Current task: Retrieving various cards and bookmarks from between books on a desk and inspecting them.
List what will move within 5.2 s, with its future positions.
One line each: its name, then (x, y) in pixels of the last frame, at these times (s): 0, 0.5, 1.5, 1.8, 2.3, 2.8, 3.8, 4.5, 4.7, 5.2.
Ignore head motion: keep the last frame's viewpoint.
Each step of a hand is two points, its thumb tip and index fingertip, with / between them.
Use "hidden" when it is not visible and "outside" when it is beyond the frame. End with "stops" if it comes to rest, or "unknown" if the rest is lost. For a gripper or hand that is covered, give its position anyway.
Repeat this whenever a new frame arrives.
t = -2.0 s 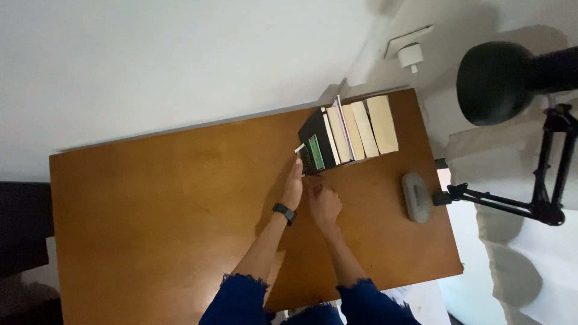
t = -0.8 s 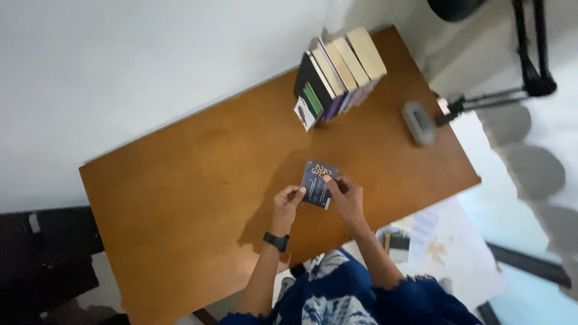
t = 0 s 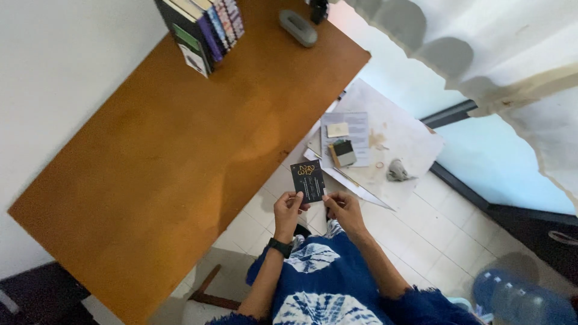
black card with gold lettering: (308, 181) (352, 161) (357, 151) stops
white microphone leaflet: (194, 61) (194, 61) (194, 61) (194, 61) (194, 61) (194, 61) (222, 63) (243, 90) (252, 106) (280, 171)
left hand: (301, 194)/(302, 197) (343, 183)/(338, 177) (335, 187)/(335, 185) (327, 200)/(326, 195) (278, 226)/(279, 219) (246, 159)/(248, 155) (216, 69)/(221, 71) (236, 105)/(236, 103) (248, 125)/(251, 128) (273, 185)/(275, 185)
right hand: (325, 198)/(324, 202) (368, 169)/(367, 174) (358, 165)/(357, 165) (354, 182)/(351, 179) (307, 218)/(305, 212) (279, 151)/(278, 147) (237, 79)/(244, 79) (253, 91)/(261, 95) (262, 104)/(270, 110) (299, 185)/(300, 188)

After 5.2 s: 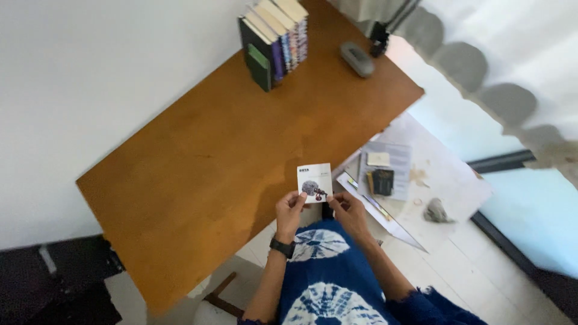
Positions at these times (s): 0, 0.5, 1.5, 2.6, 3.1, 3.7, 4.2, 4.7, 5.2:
white microphone leaflet: (314, 182) (368, 205) (372, 167) (383, 180) stops
dark green booklet: (259, 70) (259, 70) (259, 70) (259, 70) (259, 70) (259, 70) (267, 69) (266, 70) (270, 84)
left hand: (304, 194)/(306, 195) (357, 217)/(357, 218) (370, 196)/(370, 194) (310, 217)/(312, 211) (280, 171)/(282, 167) (274, 87)/(272, 88) (277, 75)/(268, 84) (273, 82)/(272, 86) (266, 97)/(259, 99)
right hand: (330, 198)/(330, 201) (381, 218)/(380, 218) (382, 177)/(381, 175) (350, 210)/(346, 206) (309, 178)/(309, 174) (294, 99)/(293, 95) (290, 94)/(289, 92) (282, 95)/(281, 79) (277, 90)/(281, 90)

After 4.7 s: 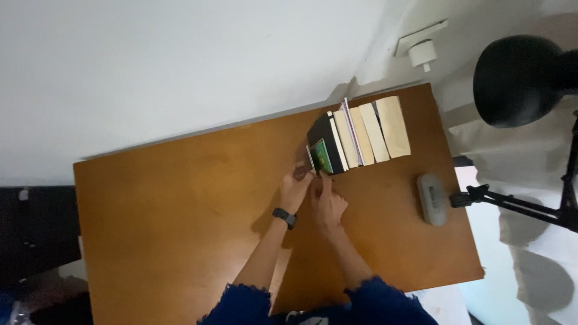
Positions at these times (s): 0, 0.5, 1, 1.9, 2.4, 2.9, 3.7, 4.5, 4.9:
dark green booklet: (311, 160) (303, 190) (287, 316) outside (374, 305) (371, 318) stops
left hand: (312, 173)/(310, 170) (293, 190)/(287, 178) (274, 292)/(277, 290) outside outside outside outside (298, 229)/(296, 212) (309, 168)/(311, 161)
right hand: (314, 187)/(324, 171) (308, 196)/(313, 198) (312, 292)/(315, 298) outside (372, 302)/(372, 297) (368, 297)/(375, 292) outside (319, 261)/(322, 251) (323, 196)/(331, 187)

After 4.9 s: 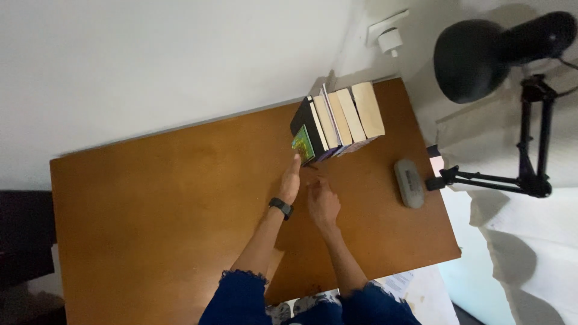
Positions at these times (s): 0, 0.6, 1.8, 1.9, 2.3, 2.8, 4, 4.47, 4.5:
green Eid Mubarak envelope: (303, 144) (307, 150) (293, 308) outside outside (355, 286) (359, 290) stops
left hand: (295, 158)/(297, 154) (297, 160)/(296, 154) (280, 314)/(281, 312) outside outside outside outside outside outside
right hand: (309, 185)/(316, 177) (312, 170)/(316, 173) outside outside outside (361, 310)/(361, 307) outside outside outside

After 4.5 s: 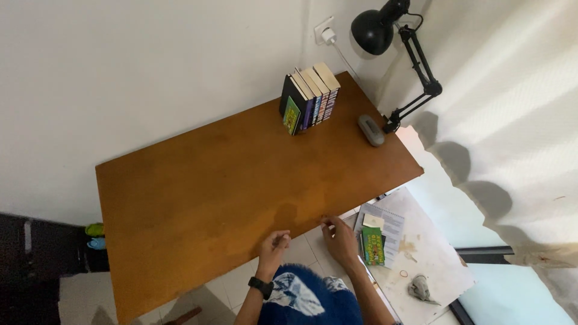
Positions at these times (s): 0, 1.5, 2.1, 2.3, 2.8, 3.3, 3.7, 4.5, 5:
second green Eid Mubarak envelope: (291, 116) (298, 129) (300, 145) (303, 163) (314, 218) (358, 246) (367, 234) (363, 228) (374, 238)
left hand: (287, 236)/(289, 232) (287, 114)/(288, 119) (290, 149)/(291, 149) (292, 166)/(293, 169) (305, 221)/(306, 224) (348, 253)/(347, 250) (360, 257)/(359, 254) (355, 259)/(354, 257) (341, 260)/(342, 255)
right hand: (323, 226)/(324, 221) (303, 140)/(310, 136) (302, 137)/(303, 136) (307, 157)/(309, 160) (327, 241)/(325, 242) (374, 266)/(373, 265) (381, 247)/(381, 248) (375, 245)/(378, 244) (369, 259)/(367, 255)

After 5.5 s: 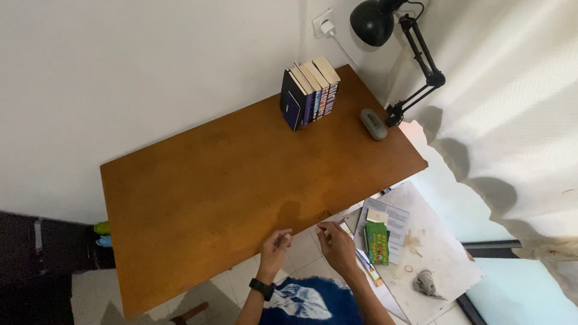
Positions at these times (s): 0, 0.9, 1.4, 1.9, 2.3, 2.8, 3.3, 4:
blue patterned envelope: (291, 111) (291, 111) (296, 116) (303, 127) (306, 165) (318, 220) (353, 247) (362, 223)
left hand: (289, 237)/(290, 231) (293, 116)/(289, 120) (291, 114)/(289, 116) (295, 127)/(288, 123) (294, 169)/(294, 169) (307, 226)/(307, 224) (343, 254)/(341, 251) (353, 252)/(352, 248)
right hand: (318, 231)/(319, 226) (313, 142)/(312, 139) (301, 127)/(306, 123) (306, 127)/(311, 129) (312, 158)/(311, 162) (329, 240)/(329, 237) (368, 266)/(365, 263) (372, 234)/(372, 232)

